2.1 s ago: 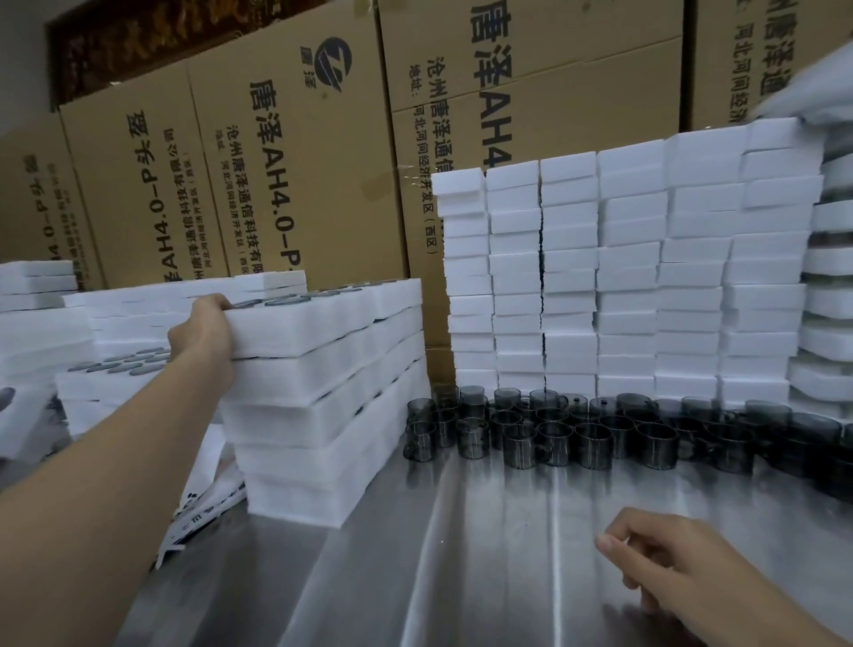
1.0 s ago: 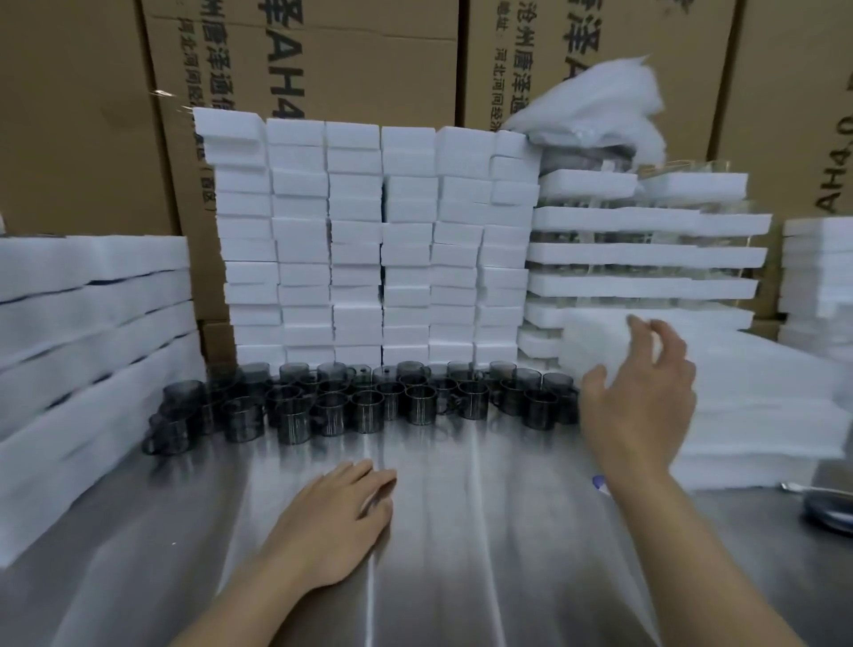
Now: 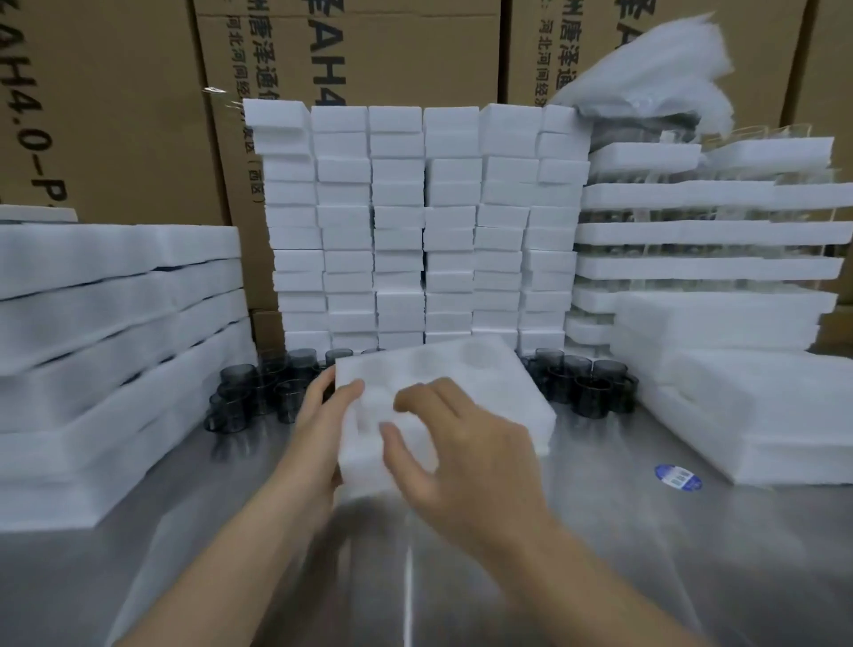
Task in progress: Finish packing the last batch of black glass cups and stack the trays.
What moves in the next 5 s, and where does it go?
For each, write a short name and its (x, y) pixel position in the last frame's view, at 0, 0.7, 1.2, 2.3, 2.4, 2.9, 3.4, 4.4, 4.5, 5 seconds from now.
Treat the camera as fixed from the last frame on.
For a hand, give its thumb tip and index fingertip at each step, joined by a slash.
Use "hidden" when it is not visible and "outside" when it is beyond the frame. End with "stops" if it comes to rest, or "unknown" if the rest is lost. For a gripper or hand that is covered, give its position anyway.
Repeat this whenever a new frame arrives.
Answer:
white foam tray with six holes: (446, 407) (435, 465) (436, 462) (441, 477) (441, 477) (441, 477) (441, 477) (441, 477) (441, 477) (428, 471)
black glass cup: (342, 402) (342, 402) (334, 398) (451, 323) (451, 332) (436, 331) (418, 358) (448, 353) (448, 359) (367, 390)
left hand: (362, 380)/(355, 361) (314, 425)/(326, 409) (342, 414)/(343, 406) (465, 375)/(415, 297) (460, 373)/(420, 302) (448, 365)/(413, 310) (408, 333)/(433, 342) (423, 344)/(481, 369) (422, 339)/(459, 361) (390, 401)/(375, 369)
right hand: (389, 424)/(396, 408) (519, 401)/(502, 414) (526, 403)/(512, 416) (492, 327)/(485, 327) (486, 333)/(482, 342) (473, 340)/(464, 325) (431, 393)/(452, 331) (446, 392)/(461, 330) (454, 394)/(460, 331) (456, 443)/(477, 464)

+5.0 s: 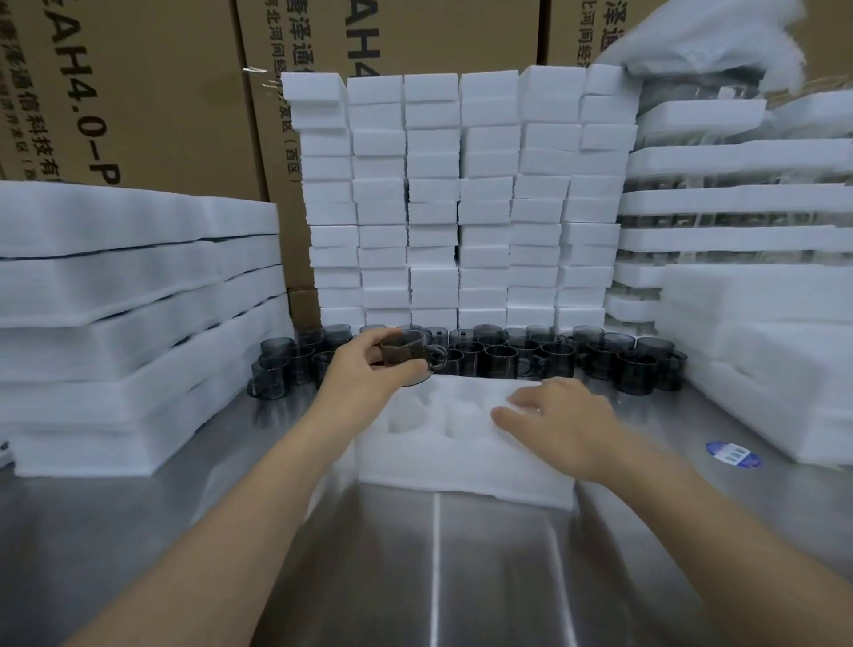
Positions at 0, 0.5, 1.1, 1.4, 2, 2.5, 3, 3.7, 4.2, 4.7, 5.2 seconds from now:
white foam tray with six holes: (465, 436) (475, 454) stops
black glass cup: (404, 355) (409, 392) (407, 405) stops
black glass cup: (327, 368) (327, 368) (327, 368) (327, 368) (321, 373) (514, 314) (503, 324) (477, 343) (484, 339) (487, 343) (509, 368)
left hand: (426, 367)/(411, 336) (413, 416)/(423, 373) (317, 380)/(300, 338) (338, 388)/(324, 348) (337, 380)/(334, 368) (485, 340)/(496, 334) (488, 353)/(479, 284) (451, 310)/(459, 324) (454, 316)/(468, 319) (453, 323)/(462, 308) (507, 350)/(509, 347)
right hand: (493, 411)/(514, 433) (489, 407)/(548, 437) (490, 409)/(550, 437) (490, 408)/(539, 444) (490, 410)/(545, 441) (491, 357)/(520, 312) (497, 355)/(520, 288) (475, 364)/(497, 334) (488, 353)/(506, 329) (476, 370)/(504, 322) (475, 385)/(490, 334)

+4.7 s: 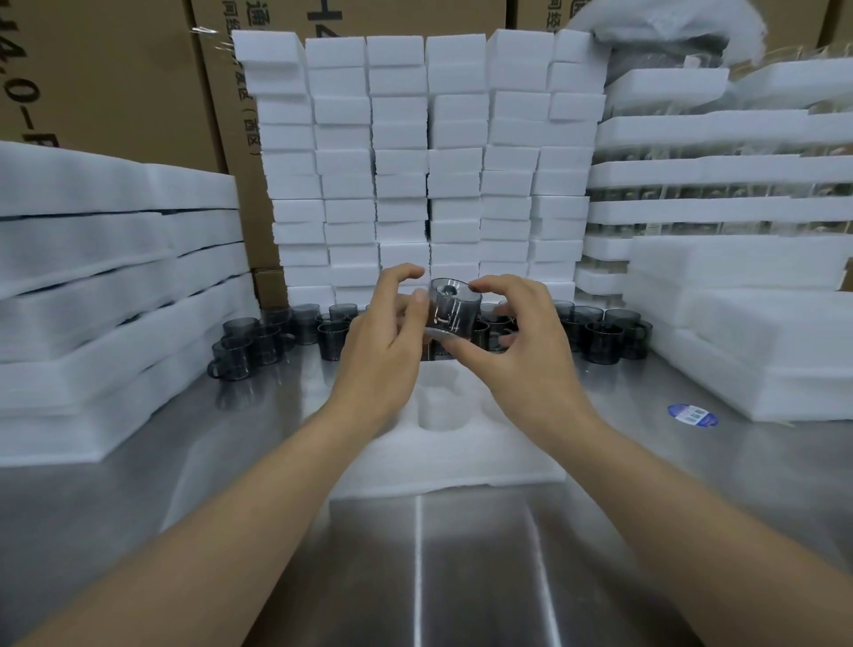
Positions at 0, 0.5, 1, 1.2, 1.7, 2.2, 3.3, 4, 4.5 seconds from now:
black glass cup: (452, 308) (474, 332) (470, 337) (467, 340) (434, 331) (437, 357) (432, 370) stops
black glass cup: (333, 339) (333, 339) (333, 339) (333, 339) (333, 339) (333, 339) (333, 339) (334, 343) (314, 339)
left hand: (418, 290)/(428, 275) (472, 314)/(475, 313) (454, 312)/(474, 317) (470, 324)/(466, 324) (406, 304)/(442, 303) (410, 330)/(444, 327) (403, 346)/(425, 353) (340, 351)/(328, 342) (325, 356)/(311, 351)
right hand: (443, 337)/(470, 288) (441, 352)/(456, 300) (433, 361)/(454, 292) (434, 368)/(454, 295) (459, 341)/(456, 355) (447, 364)/(468, 380) (449, 377)/(465, 378) (454, 375)/(465, 381) (464, 368)/(470, 378)

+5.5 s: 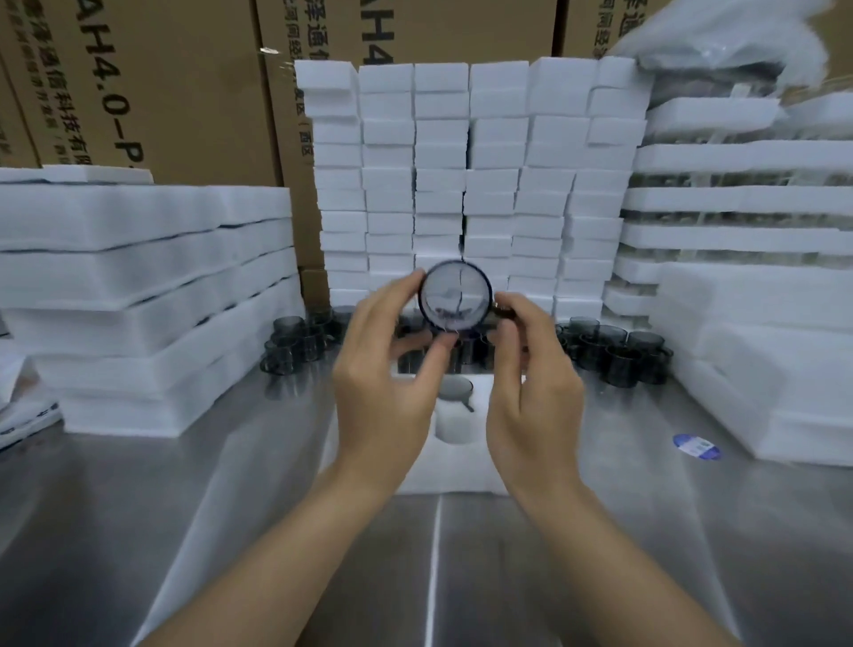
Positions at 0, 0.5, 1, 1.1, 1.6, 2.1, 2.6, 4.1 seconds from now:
black glass cup: (454, 296) (453, 287) (470, 318) (464, 310) (462, 315) (466, 326) (484, 355) (508, 376)
left hand: (443, 331)/(412, 270) (450, 331)/(412, 274) (481, 345)/(451, 281) (460, 336)/(443, 274) (450, 330)/(437, 294) (459, 323)/(468, 326) (481, 339)/(487, 336) (438, 420)/(436, 393)
right hand: (515, 325)/(501, 296) (515, 318)/(497, 297) (504, 334)/(485, 347) (500, 328)/(481, 341) (470, 334)/(461, 336) (461, 373)/(476, 298) (452, 382)/(471, 302) (535, 366)/(539, 380)

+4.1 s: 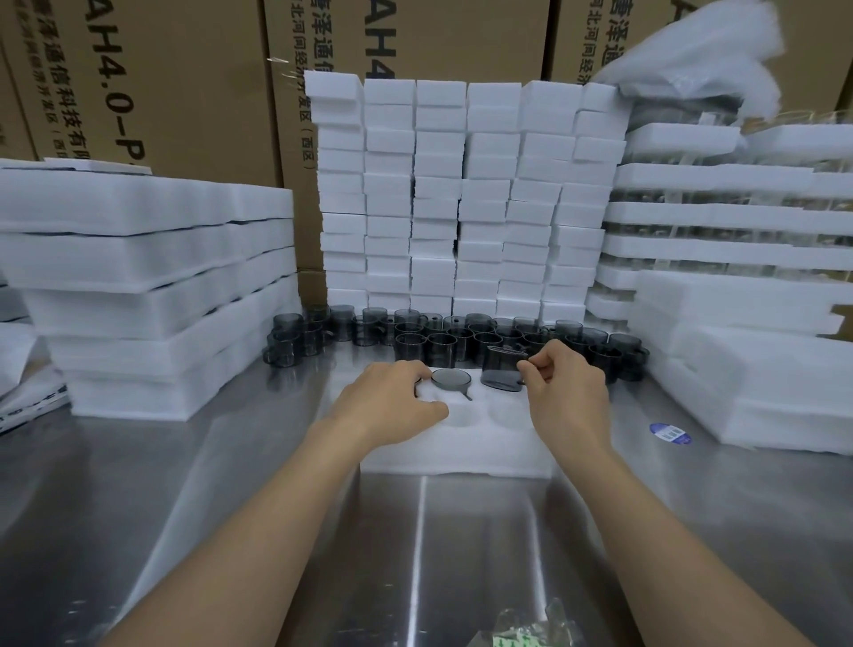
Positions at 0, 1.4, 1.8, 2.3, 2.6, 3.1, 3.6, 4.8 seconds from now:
black glass cup: (281, 352) (281, 352) (281, 352) (287, 345) (283, 355) (359, 280) (549, 310) (511, 316)
left hand: (440, 405)/(437, 383) (440, 401)/(431, 381) (441, 386)/(434, 382) (304, 366)/(296, 326) (302, 364)/(294, 335) (364, 293)/(371, 285) (521, 327)/(511, 289) (491, 299)/(483, 278)
right hand: (528, 359)/(532, 371) (462, 371)/(485, 327) (450, 389)/(476, 355) (460, 395)/(480, 388) (461, 396)/(480, 379) (468, 387)/(486, 331) (517, 327)/(557, 275) (488, 337)/(529, 281)

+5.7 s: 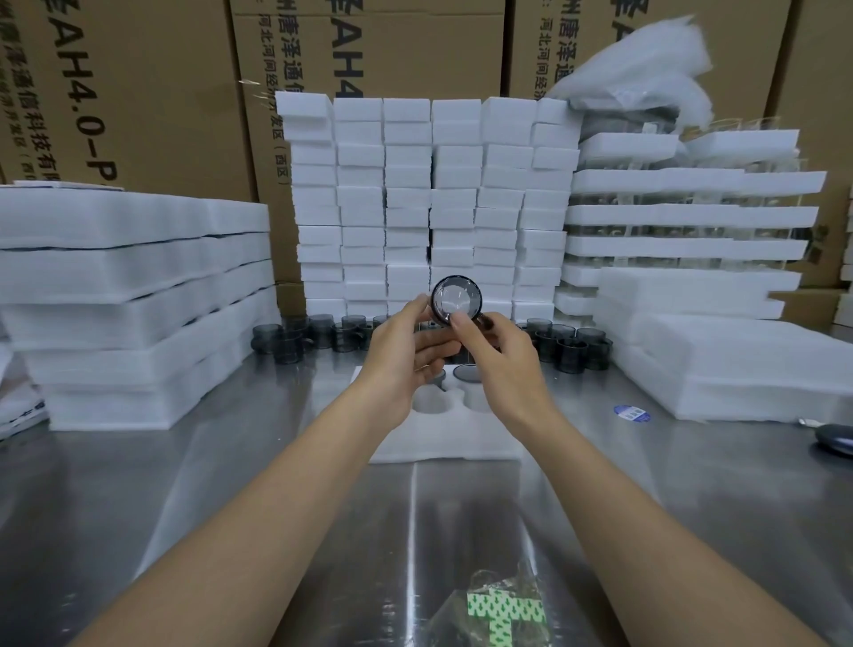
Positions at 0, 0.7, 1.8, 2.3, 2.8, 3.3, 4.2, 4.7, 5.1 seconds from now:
black glass cup: (456, 302) (479, 332) (481, 388) (480, 393) (482, 394) stops
black glass cup: (570, 356) (570, 356) (570, 356) (570, 356) (570, 356) (570, 356) (553, 349) (559, 373) (523, 312)
left hand: (426, 298)/(444, 315) (470, 313)/(458, 313) (439, 369)/(447, 354) (443, 368)/(449, 357) (450, 372)/(453, 363) (451, 375)/(452, 371) (516, 451)/(492, 362) (487, 391)/(475, 408) (412, 328)/(427, 322)
right hand: (455, 311)/(454, 335) (453, 341)/(469, 298) (473, 373)/(462, 369) (465, 364)/(465, 387) (475, 381)/(458, 375) (474, 339)/(446, 358) (540, 360)/(550, 336) (560, 384)/(560, 360) (525, 337)/(518, 323)

